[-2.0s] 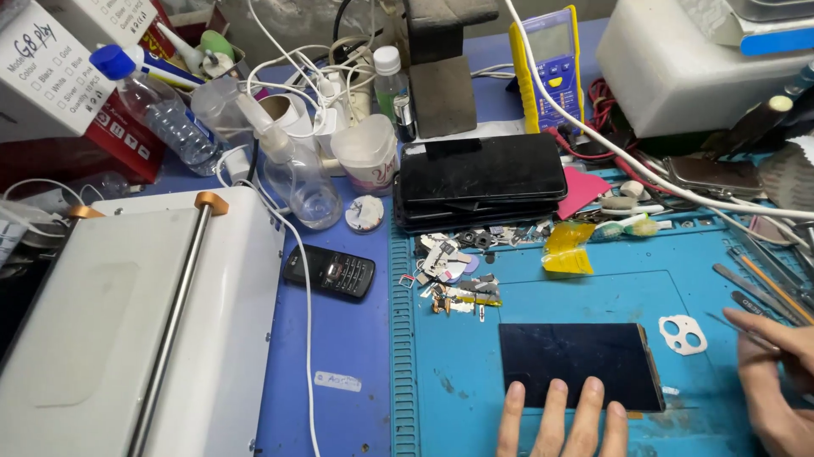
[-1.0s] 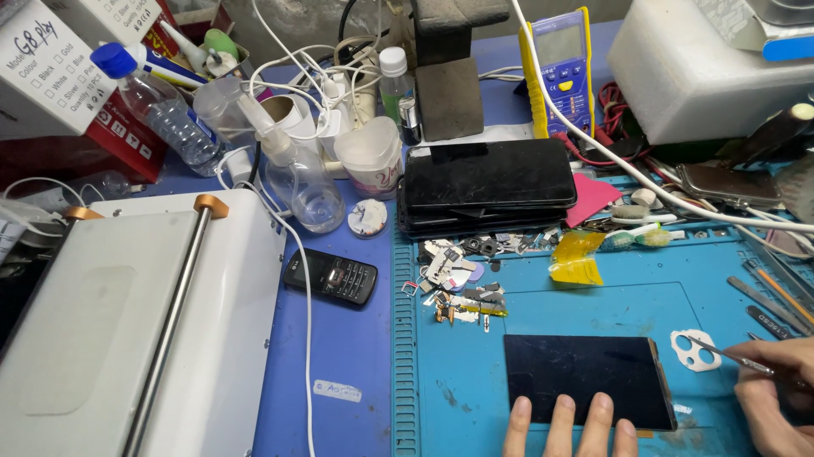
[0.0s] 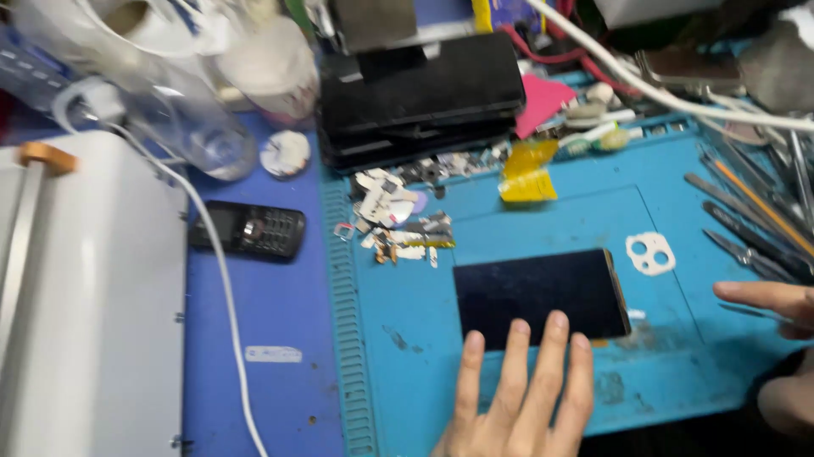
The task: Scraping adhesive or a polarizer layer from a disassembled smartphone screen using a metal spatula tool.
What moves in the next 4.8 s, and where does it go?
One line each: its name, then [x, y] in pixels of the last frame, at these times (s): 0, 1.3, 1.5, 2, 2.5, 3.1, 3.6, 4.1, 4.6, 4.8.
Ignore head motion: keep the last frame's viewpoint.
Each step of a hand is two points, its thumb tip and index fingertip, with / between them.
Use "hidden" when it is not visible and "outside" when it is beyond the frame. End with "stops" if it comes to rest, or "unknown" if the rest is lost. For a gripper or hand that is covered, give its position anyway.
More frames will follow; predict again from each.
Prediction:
thin metal spatula tool: hidden [698, 340] [693, 342] [688, 347] [686, 346] [684, 343] [684, 342] [679, 338] [696, 337] [698, 363]
left hand: [575, 361]/[580, 336] [593, 390]/[597, 356] [592, 390]/[595, 356] [592, 395]/[594, 359] [590, 394]/[593, 361] [590, 396]/[593, 363] [588, 392]/[590, 362] [587, 395]/[591, 364] [581, 388]/[585, 353] [582, 380]/[584, 345]
right hand: [773, 385]/[735, 292] [706, 369]/[712, 335] [702, 371]/[706, 337] [689, 371]/[705, 341] [686, 368]/[702, 339] [679, 366]/[701, 342] [681, 363]/[704, 341] [675, 359]/[697, 336] [711, 351]/[714, 337] [681, 357]/[702, 355]

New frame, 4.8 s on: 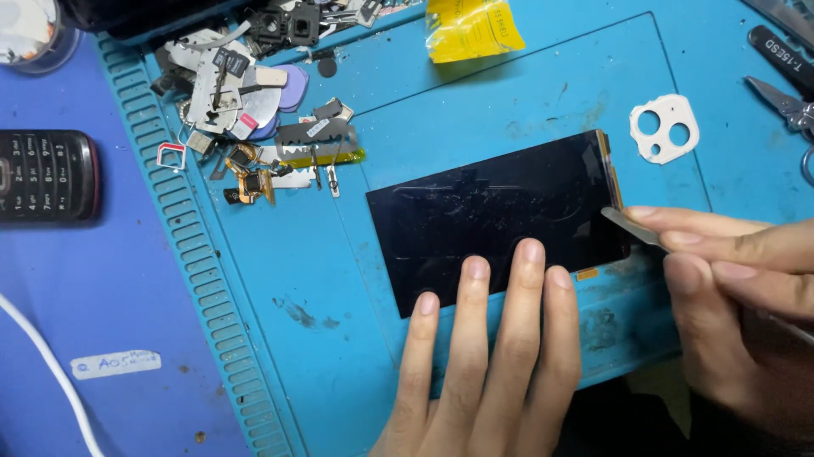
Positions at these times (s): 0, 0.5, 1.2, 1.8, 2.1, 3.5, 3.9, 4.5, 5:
thin metal spatula tool: [707, 270] [703, 271] [701, 270] [703, 274] [717, 259] [714, 297] [707, 292] [703, 297] [705, 290]
right hand: [684, 260]/[717, 260] [678, 262]/[712, 255] [676, 251]/[687, 250] [678, 256]/[727, 256] [689, 254]/[742, 245] [689, 271]/[714, 279] [675, 259]/[687, 281] [669, 266]/[701, 276] [672, 262]/[703, 273]

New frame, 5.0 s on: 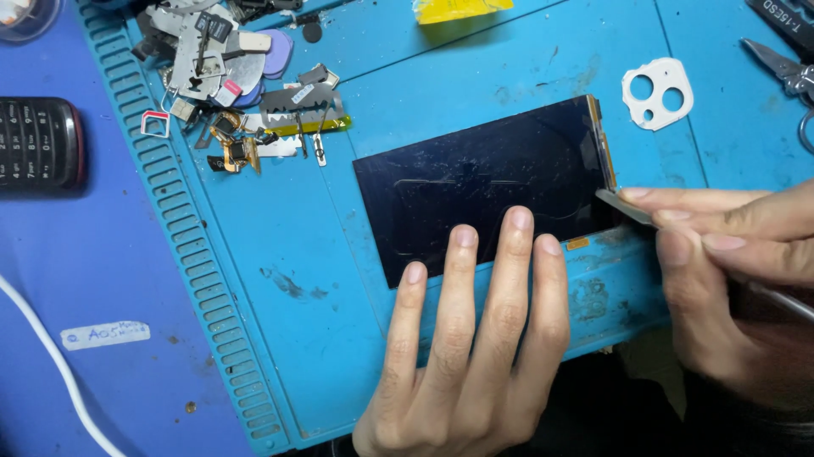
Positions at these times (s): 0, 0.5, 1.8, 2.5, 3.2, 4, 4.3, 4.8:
thin metal spatula tool: [706, 256] [713, 259] [713, 260] [712, 249] [709, 276] [704, 263] [704, 258] [702, 268]
right hand: [673, 229]/[704, 238] [684, 235]/[730, 239] [680, 234]/[720, 235] [683, 225]/[730, 220] [676, 246]/[715, 251] [670, 238]/[720, 237] [673, 238]/[719, 239] [669, 242]/[712, 244]

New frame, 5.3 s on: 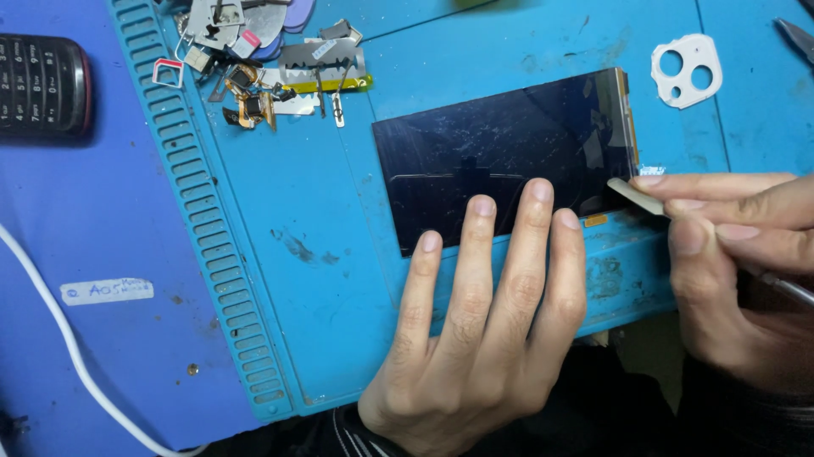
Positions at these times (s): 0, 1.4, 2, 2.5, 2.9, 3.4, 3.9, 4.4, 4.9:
thin metal spatula tool: [717, 246] [707, 260] [706, 260] [710, 249] [710, 259] [710, 261] [644, 238] [674, 168] outside
left hand: [558, 242]/[564, 210] [557, 242]/[559, 213] [559, 242]/[560, 211] [559, 244]/[560, 210] [559, 244]/[562, 211] [563, 252]/[565, 217] [583, 257]/[596, 257] [582, 241]/[605, 235] [618, 252]/[637, 199]
right hand: [687, 225]/[736, 224] [677, 230]/[721, 229] [678, 233]/[727, 231] [676, 228]/[727, 231] [670, 224]/[702, 236] [674, 227]/[679, 234] [640, 225]/[622, 224] [708, 151]/[651, 153] [774, 165]/outside

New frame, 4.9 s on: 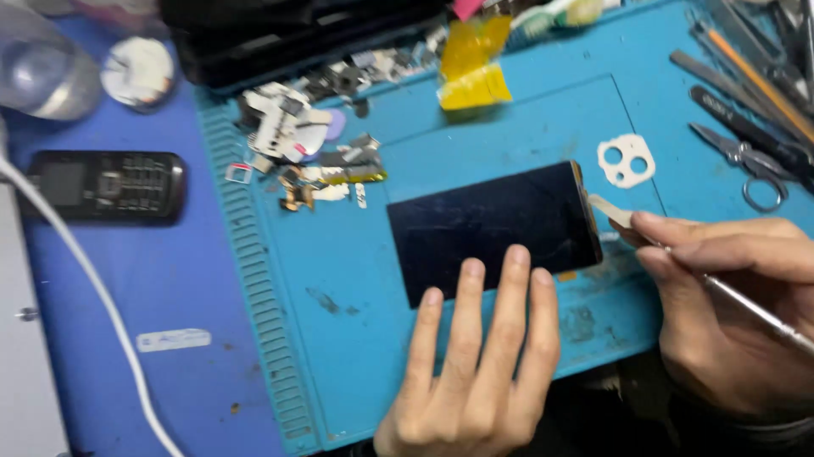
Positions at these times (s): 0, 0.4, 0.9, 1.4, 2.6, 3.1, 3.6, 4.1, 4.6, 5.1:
thin metal spatula tool: [700, 274] [674, 284] [671, 289] [667, 283] [664, 292] [661, 284] [661, 287] stops
left hand: [535, 311]/[540, 277] [534, 303]/[542, 278] [541, 296]/[544, 275] [541, 295]/[543, 272] [539, 292]/[541, 274] [540, 297]/[541, 276] stops
right hand: [649, 252]/[701, 251] [657, 271]/[702, 265] [666, 285]/[692, 275] [661, 279]/[687, 269] [647, 286]/[677, 283] [640, 278]/[671, 279] [638, 279]/[669, 278] [640, 282]/[670, 281] [641, 282]/[669, 278] [646, 282]/[676, 275]

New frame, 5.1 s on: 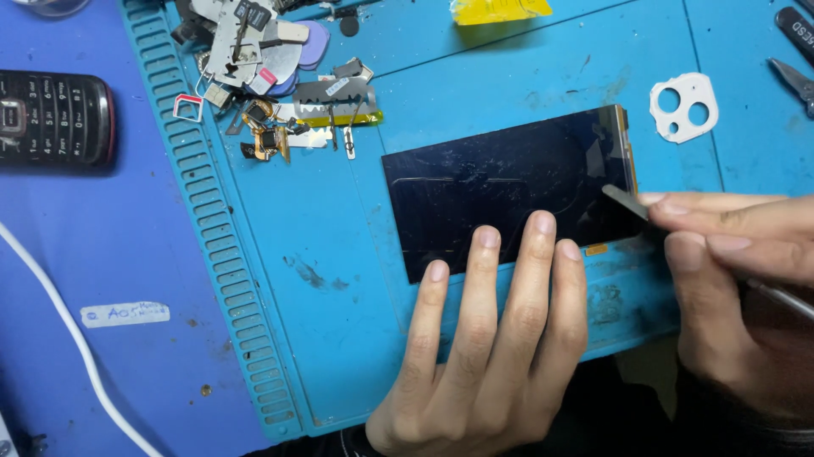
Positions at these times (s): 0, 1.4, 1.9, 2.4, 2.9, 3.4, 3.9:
thin metal spatula tool: [708, 256] [710, 252] [723, 241] [726, 228] [718, 210] [718, 213] [716, 216]
left hand: [557, 266]/[566, 242] [556, 266]/[565, 242] [559, 272]/[569, 245] [560, 288]/[570, 246] [550, 290]/[568, 250] [558, 288]/[571, 248] [559, 284]/[570, 250]
right hand: [684, 241]/[733, 236] [685, 243]/[749, 234] [689, 230]/[762, 223] [708, 226]/[762, 202] [699, 218]/[748, 189] [701, 213]/[742, 179] [692, 215]/[747, 199]

